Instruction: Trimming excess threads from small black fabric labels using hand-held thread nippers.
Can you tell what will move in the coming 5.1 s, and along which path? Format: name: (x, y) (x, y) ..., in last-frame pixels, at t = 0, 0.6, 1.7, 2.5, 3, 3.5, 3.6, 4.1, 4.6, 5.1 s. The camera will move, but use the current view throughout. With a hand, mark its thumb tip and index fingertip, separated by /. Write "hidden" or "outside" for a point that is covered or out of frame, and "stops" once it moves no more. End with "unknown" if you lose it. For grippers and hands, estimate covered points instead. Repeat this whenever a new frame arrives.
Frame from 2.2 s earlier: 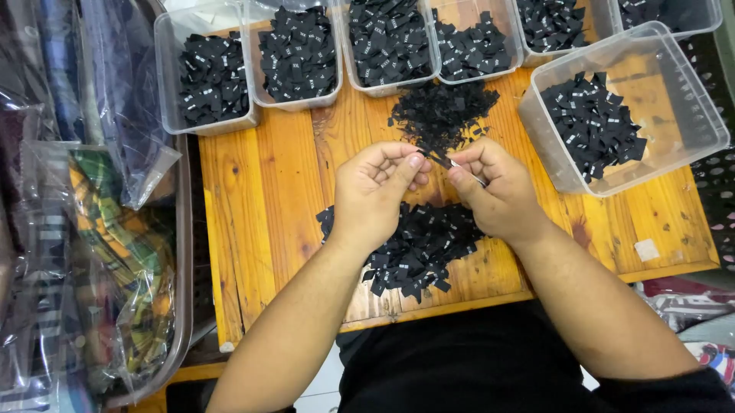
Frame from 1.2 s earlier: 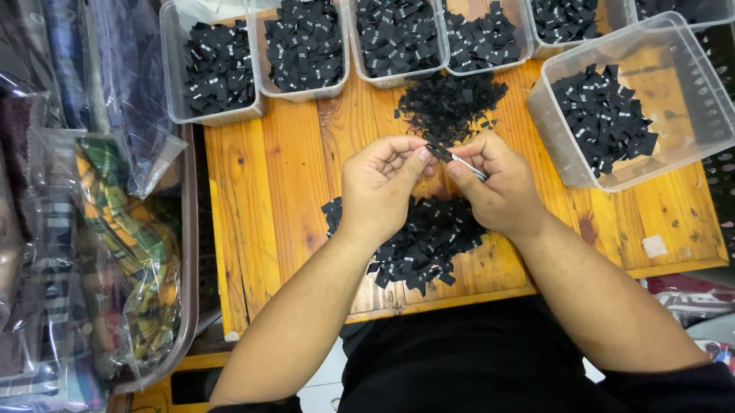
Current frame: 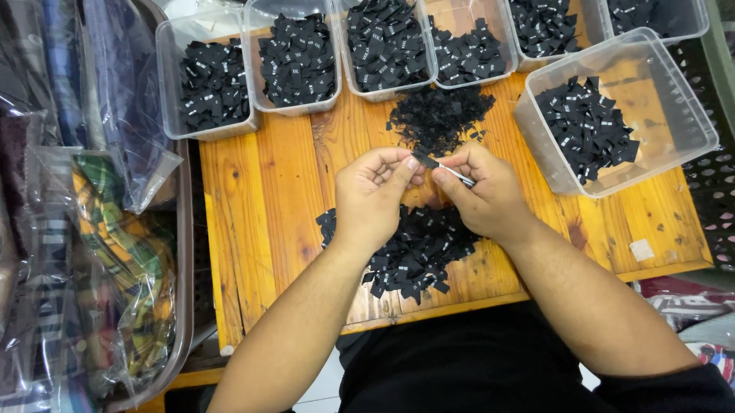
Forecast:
metal thread nippers: (449, 171) (454, 166) (454, 166) (454, 169) (463, 147) (463, 158) (465, 157) (588, 132) (524, 147) (450, 158)
small black fabric label: (416, 155) (417, 154) (417, 156) (420, 156) (414, 157) (432, 168) (432, 168) hidden hidden hidden
left hand: (413, 160)/(416, 155) (414, 160)/(416, 155) (415, 161)/(418, 156) (416, 161)/(419, 158) (392, 161)/(414, 148) (413, 174)/(433, 158) (411, 174)/(434, 158) (385, 176)/(396, 173) (375, 211)/(379, 204) (415, 172)/(412, 154)
right hand: (433, 171)/(434, 164) (449, 166)/(445, 158) (447, 164)/(444, 158) (443, 164)/(440, 163) (455, 150)/(460, 139) (441, 161)/(440, 156) (442, 158)/(441, 157) (584, 129)/(588, 116) (528, 131)/(532, 96) (461, 161)/(445, 149)

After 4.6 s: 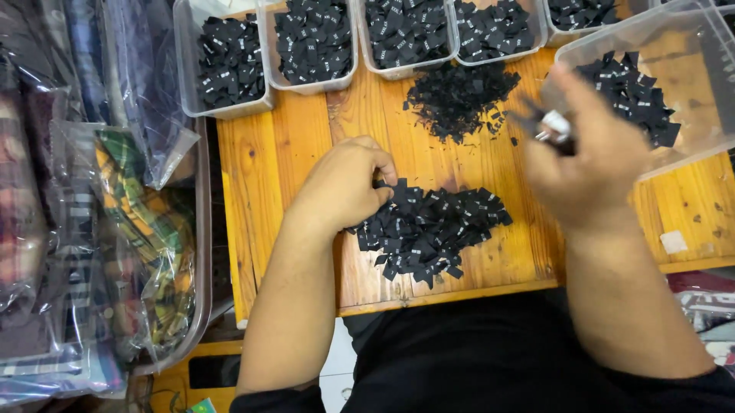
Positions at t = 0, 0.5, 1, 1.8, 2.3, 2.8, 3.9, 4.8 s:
metal thread nippers: (549, 126) (469, 138) (459, 141) (466, 152) stops
left hand: (388, 192)/(393, 186) (430, 152)/(428, 133) (425, 137)/(424, 126) (430, 141)/(429, 130) (430, 142)/(429, 132) (427, 141)/(428, 131) (429, 142)/(431, 135) (430, 144)/(432, 137)
right hand: (554, 109)/(561, 70) (479, 141)/(464, 129) (464, 142)/(450, 133) (458, 153)/(457, 140) (458, 155)/(458, 143) (457, 155)/(457, 143) (447, 155)/(449, 146) (452, 151)/(452, 142)

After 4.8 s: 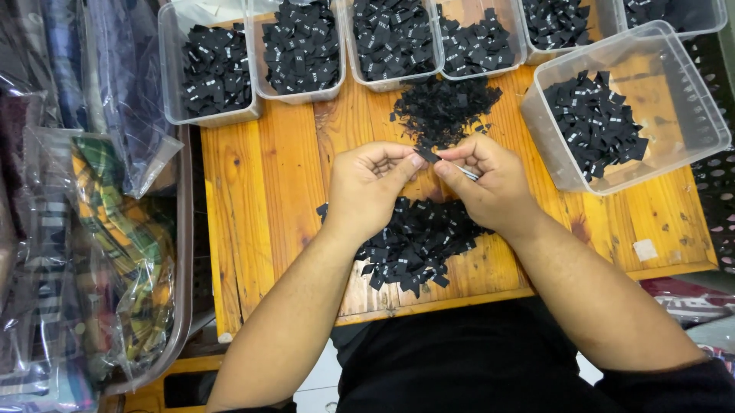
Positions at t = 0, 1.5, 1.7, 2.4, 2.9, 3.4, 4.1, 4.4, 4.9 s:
metal thread nippers: (454, 166) (462, 148) (462, 151) (465, 146) (462, 153) (475, 143) (472, 146) (468, 152) (460, 161)
small black fabric label: (418, 151) (412, 145) (410, 141) (421, 137) (425, 164) (426, 153) (432, 158) (433, 155) (422, 148)
left hand: (417, 156)/(419, 149) (405, 147)/(409, 138) (409, 147)/(406, 138) (414, 146)/(408, 124) (428, 167)/(433, 153) (420, 160)/(421, 148) (430, 164)/(426, 149) (428, 158)/(427, 147) (422, 154)/(422, 144)
right hand: (439, 163)/(439, 154) (457, 152)/(456, 133) (454, 153)/(454, 132) (426, 164)/(426, 150) (428, 173)/(427, 166) (438, 155)/(436, 148) (440, 159)/(441, 152) (445, 156)/(442, 134) (451, 164)/(450, 148)

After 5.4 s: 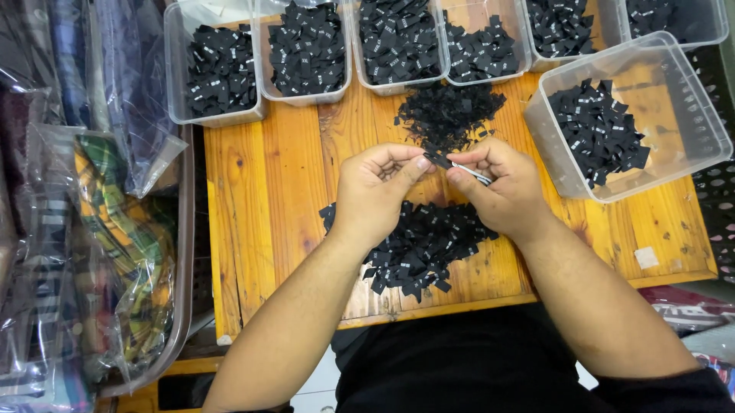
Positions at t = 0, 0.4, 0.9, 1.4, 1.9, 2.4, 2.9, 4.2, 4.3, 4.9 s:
metal thread nippers: (464, 169) (465, 170) (464, 170) (464, 167) (462, 169) (462, 171) (465, 168) (470, 157) (470, 154) (481, 153)
small black fabric label: (427, 155) (426, 156) (426, 156) (425, 154) (425, 157) (424, 158) (427, 157) (426, 157) (425, 155) (453, 160)
left hand: (427, 160)/(425, 150) (427, 159)/(426, 149) (426, 160)/(426, 151) (425, 160)/(425, 151) (427, 161)/(427, 153) (426, 161)/(427, 154) (427, 161)/(427, 153) (415, 163)/(426, 142) (412, 164)/(423, 142) (446, 175)/(448, 138)
right hand: (454, 169)/(454, 159) (451, 169)/(453, 160) (449, 169)/(451, 159) (454, 166)/(455, 158) (447, 169)/(449, 158) (448, 170)/(450, 160) (453, 168)/(453, 158) (458, 162)/(461, 138) (460, 159)/(463, 138) (449, 160)/(453, 152)

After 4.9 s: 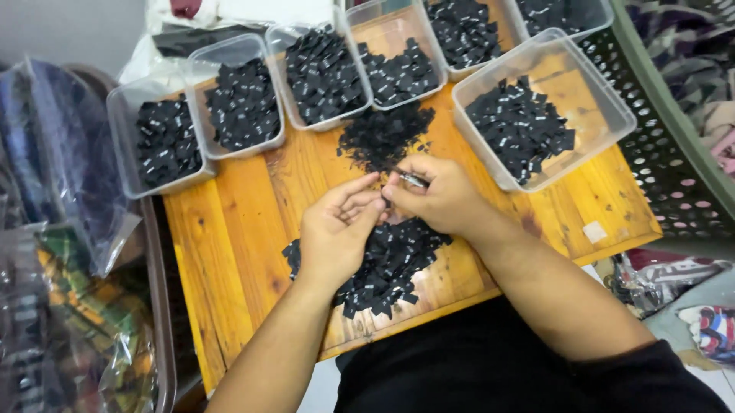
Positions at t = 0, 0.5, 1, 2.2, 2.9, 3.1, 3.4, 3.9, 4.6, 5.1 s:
metal thread nippers: (409, 178) (494, 169) (510, 175) (416, 187) (417, 185) (419, 184) (421, 177) (422, 178) (419, 181) (413, 192)
left hand: (381, 204)/(375, 171) (355, 206)/(348, 186) (328, 224)/(352, 220) (327, 241)/(332, 233) (334, 213)/(334, 201) (347, 213)/(343, 200) (368, 171)/(366, 155) (312, 236)/(319, 234) (320, 246)/(322, 245) (321, 239)/(325, 237)
right hand: (382, 189)/(384, 182) (455, 169)/(464, 162) (481, 154)/(508, 115) (410, 192)/(415, 183) (406, 188)/(410, 179) (406, 185)/(411, 177) (409, 179)/(413, 169) (407, 179)/(411, 167) (406, 179)/(408, 171) (390, 198)/(389, 185)

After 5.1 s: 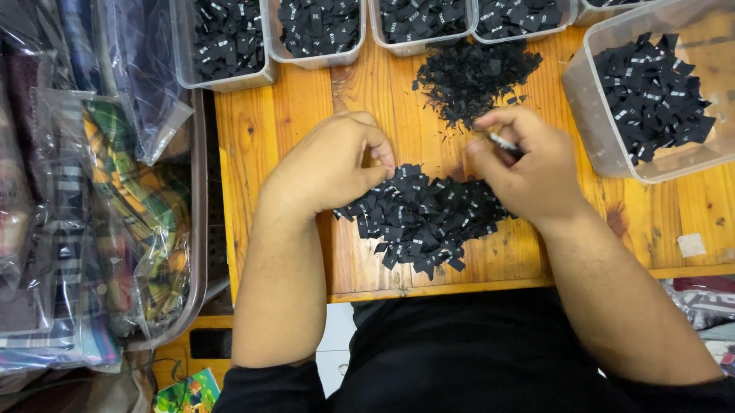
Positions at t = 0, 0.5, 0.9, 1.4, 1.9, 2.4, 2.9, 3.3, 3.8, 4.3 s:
metal thread nippers: (502, 142) (518, 127) (514, 129) (512, 131) (509, 133) (464, 173) (460, 194) (464, 195) (438, 188) (448, 194)
left hand: (382, 173)/(387, 171) (434, 107)/(473, 70) (406, 157)/(419, 150) (369, 177)/(373, 171) (363, 169)/(378, 151) (416, 172)/(425, 151) (429, 115)/(418, 107) (412, 133)/(416, 108) (400, 162)/(387, 136) (376, 130)/(374, 141)
right hand: (471, 143)/(476, 127) (500, 122)/(504, 113) (497, 124)/(498, 112) (495, 124)/(494, 115) (488, 128)/(488, 117) (436, 176)/(433, 151) (448, 209)/(437, 195) (450, 210)/(438, 189) (448, 190)/(416, 160) (453, 196)/(425, 181)

